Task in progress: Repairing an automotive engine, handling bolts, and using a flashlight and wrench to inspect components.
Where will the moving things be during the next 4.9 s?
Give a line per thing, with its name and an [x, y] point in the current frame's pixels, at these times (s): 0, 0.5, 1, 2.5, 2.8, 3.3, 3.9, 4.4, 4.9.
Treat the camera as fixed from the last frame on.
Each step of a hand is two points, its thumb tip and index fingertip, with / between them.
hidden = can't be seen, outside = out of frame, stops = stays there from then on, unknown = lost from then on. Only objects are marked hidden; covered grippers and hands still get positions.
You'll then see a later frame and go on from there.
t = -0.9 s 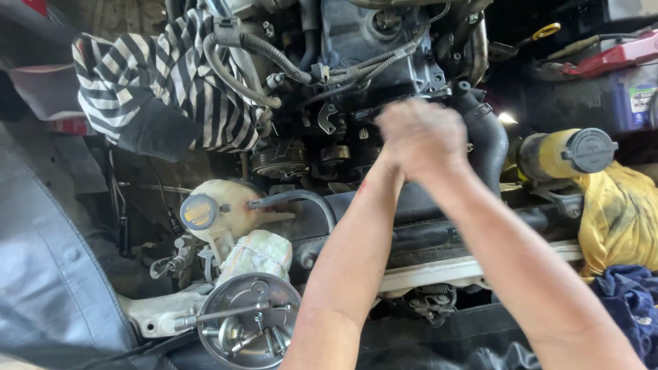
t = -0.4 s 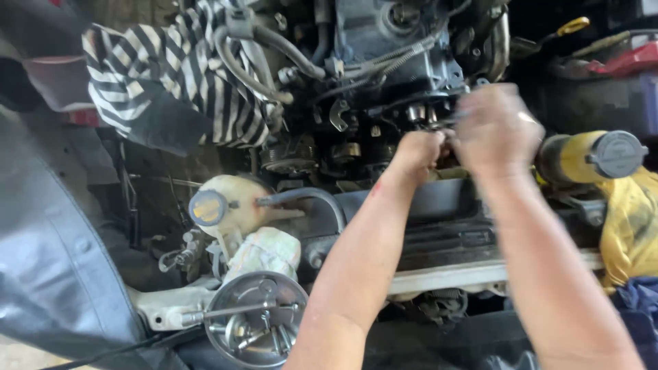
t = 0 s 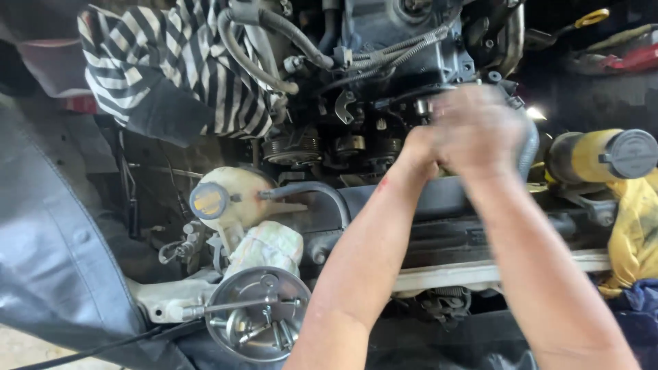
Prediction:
ratchet wrench with blue and black handle: [471, 116] [478, 118] [492, 111] hidden [477, 112] [467, 117] [455, 123] [491, 116] [484, 115]
left hand: [454, 131]/[467, 132] [463, 128]/[471, 129] [463, 134]/[468, 132] [466, 139]/[472, 132] [468, 137]/[473, 138] [466, 130]/[463, 139] [461, 135]/[465, 128] [471, 137]/[472, 133] [466, 141]/[460, 147]
right hand: [464, 100]/[467, 101] [503, 95]/[500, 107] [523, 91]/[523, 106] [441, 105]/[447, 106] [500, 80]/[501, 89] [460, 99]/[462, 101] [469, 100]/[478, 107] [519, 91]/[518, 105] [523, 95]/[527, 110]

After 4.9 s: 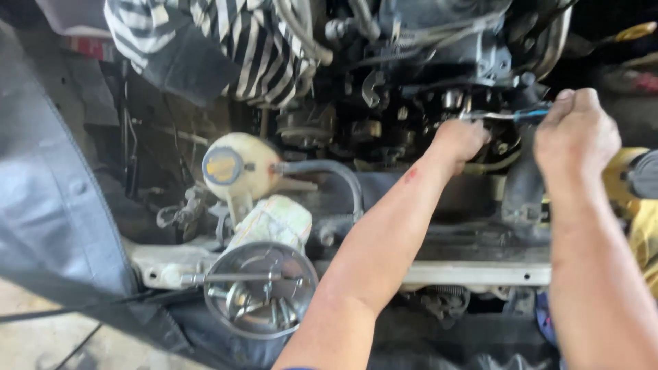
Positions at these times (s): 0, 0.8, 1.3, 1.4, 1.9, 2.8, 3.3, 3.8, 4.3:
ratchet wrench with blue and black handle: [514, 116] [493, 116] [484, 115] [482, 114] [506, 108] [508, 109] [491, 102] [490, 104] [470, 114]
left hand: [487, 141]/[479, 147] [486, 136]/[485, 128] [482, 131]/[483, 142] [482, 130]/[483, 141] [482, 125]/[481, 134] [474, 126]/[474, 127] [478, 124]/[476, 133] [476, 119]/[476, 121] [439, 123]/[428, 127]
right hand: [564, 100]/[564, 115] [519, 98]/[524, 108] [501, 121]/[522, 104] [512, 129]/[525, 111] [527, 120]/[535, 117] [508, 123]/[524, 108] [516, 112]/[521, 109] [515, 114]/[520, 109] [496, 123]/[501, 124]

